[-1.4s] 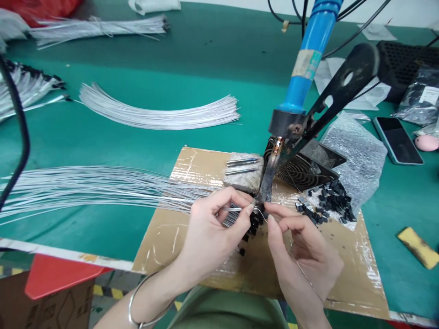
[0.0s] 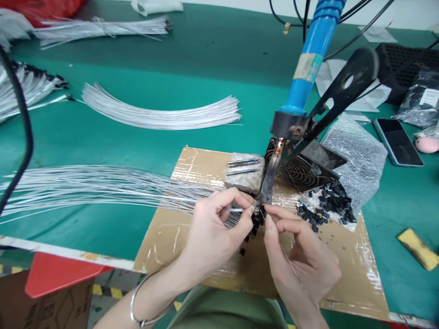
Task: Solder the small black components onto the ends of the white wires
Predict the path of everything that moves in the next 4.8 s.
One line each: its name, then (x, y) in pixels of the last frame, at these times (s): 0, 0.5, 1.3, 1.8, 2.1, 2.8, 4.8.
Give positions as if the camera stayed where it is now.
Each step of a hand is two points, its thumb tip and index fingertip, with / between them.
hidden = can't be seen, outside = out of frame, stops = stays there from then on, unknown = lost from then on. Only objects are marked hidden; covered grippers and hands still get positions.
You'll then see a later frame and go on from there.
thin silver solder wire: (289, 262) (289, 263) (289, 261) (289, 262) (289, 260) (357, 243) hidden
left hand: (249, 207)/(253, 217) (249, 207)/(253, 216) (249, 208)/(253, 218) (248, 208)/(254, 220) (249, 210)/(252, 219) (211, 160)/(212, 161) (188, 87)/(187, 99)
right hand: (267, 223)/(268, 233) (267, 223)/(268, 231) (268, 219)/(267, 228) (267, 219)/(267, 227) (268, 220)/(267, 232) (373, 231)/(354, 234) unknown

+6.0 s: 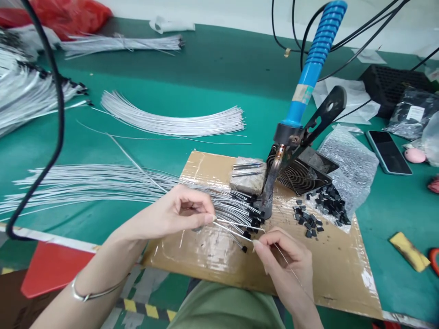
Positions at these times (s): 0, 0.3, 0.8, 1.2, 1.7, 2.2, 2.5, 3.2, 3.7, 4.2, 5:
thin silver solder wire: (287, 262) (289, 263) (291, 264) (297, 254) (291, 256) (290, 248) (289, 247) (291, 249) (292, 254) (291, 253) (289, 244)
small bunch of white wires: (161, 188) (161, 190) (159, 202) (156, 206) stops
left hand: (217, 219)/(206, 231) (214, 227)/(201, 239) (255, 238)/(251, 253) (257, 228)/(248, 241) (257, 229)/(250, 241) (258, 234)/(249, 246) (258, 232)/(249, 243) (258, 229)/(251, 241) (254, 225)/(251, 238) (254, 224)/(250, 235) (257, 227)/(252, 238)
right hand: (256, 240)/(258, 258) (257, 240)/(261, 259) (261, 237)/(259, 255) (277, 230)/(266, 230) (263, 231)/(257, 231) (262, 234)/(255, 240) (263, 233)/(255, 237) (264, 229)/(255, 236) (267, 226)/(256, 229) (263, 229)/(258, 230) (264, 229)/(258, 232)

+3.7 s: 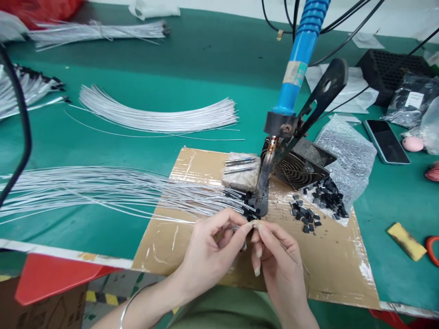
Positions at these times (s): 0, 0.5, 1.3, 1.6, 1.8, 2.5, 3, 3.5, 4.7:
thin silver solder wire: (288, 253) (287, 253) (285, 243) (286, 252) (300, 258) (339, 278) (339, 278) (353, 281) (296, 256)
small bunch of white wires: (141, 214) (140, 215) (139, 212) (140, 216) (143, 216) (145, 213) (150, 211) (146, 210) (153, 206)
small black component: hidden hidden hidden hidden hidden hidden (308, 225) (311, 229) (256, 224)
right hand: (262, 225)/(250, 228) (257, 228)/(252, 229) (259, 228)/(253, 231) (258, 227)/(251, 229) (274, 227)/(258, 227) (303, 228)/(309, 232) (308, 224)/(314, 229) (315, 231)/(312, 229) (260, 219)/(259, 225)

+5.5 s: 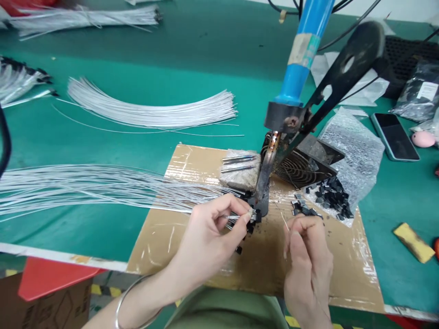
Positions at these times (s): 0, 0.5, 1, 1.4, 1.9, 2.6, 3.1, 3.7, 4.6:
thin silver solder wire: (291, 236) (297, 263) (296, 261) (300, 256) (301, 256) (300, 258) (300, 258) stops
small black component: (254, 216) (252, 213) (252, 206) stops
left hand: (248, 214)/(248, 224) (248, 211)/(248, 220) (246, 205)/(247, 215) stops
right hand: (294, 228)/(286, 236) (271, 226)/(273, 240) (268, 219)/(271, 235) (270, 217)/(273, 234) (270, 218)/(274, 234) (268, 218)/(271, 233) (269, 217)/(272, 233) (268, 218)/(271, 232) (267, 218)/(267, 231)

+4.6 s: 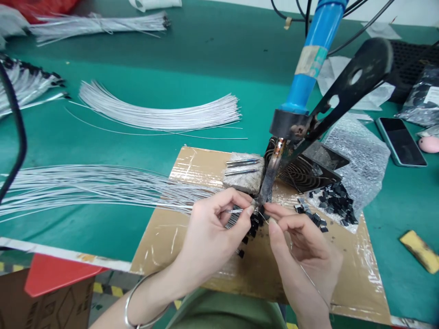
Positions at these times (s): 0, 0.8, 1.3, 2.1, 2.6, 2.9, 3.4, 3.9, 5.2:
thin silver solder wire: (300, 266) (297, 268) (297, 268) (294, 269) (292, 268) (292, 268) (290, 267) stops
right hand: (270, 222)/(271, 235) (270, 223)/(269, 236) (270, 222)/(269, 236) (268, 225)/(268, 234) (266, 226)/(267, 233) (266, 226)/(268, 233) (266, 227)/(266, 232) (266, 227)/(266, 231) (264, 225)/(264, 228)

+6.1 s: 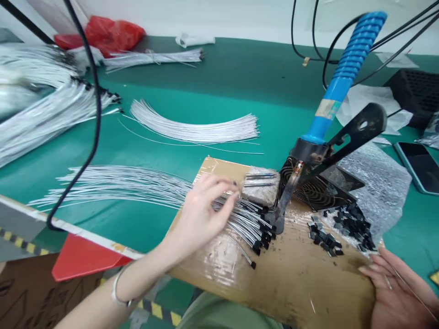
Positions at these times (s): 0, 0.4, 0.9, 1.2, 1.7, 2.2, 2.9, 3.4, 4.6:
thin silver solder wire: (406, 284) (392, 279) (384, 275) (388, 276) (381, 277) (359, 281) (316, 289) (308, 290) (311, 287)
small bunch of white wires: hidden (200, 141) (193, 134) (175, 125) (189, 137) (156, 176) (178, 195) (183, 205) (184, 204)
left hand: (233, 189)/(238, 194) (221, 142)/(220, 145) (212, 133)/(213, 137) (195, 117)/(194, 125) (222, 127)/(217, 135) (176, 198)/(166, 207) (212, 221)/(208, 235) unknown
right hand: outside/(386, 264) (415, 275)/(366, 256) (395, 264)/(367, 261) (404, 267)/(369, 260) (399, 273)/(369, 266) unknown

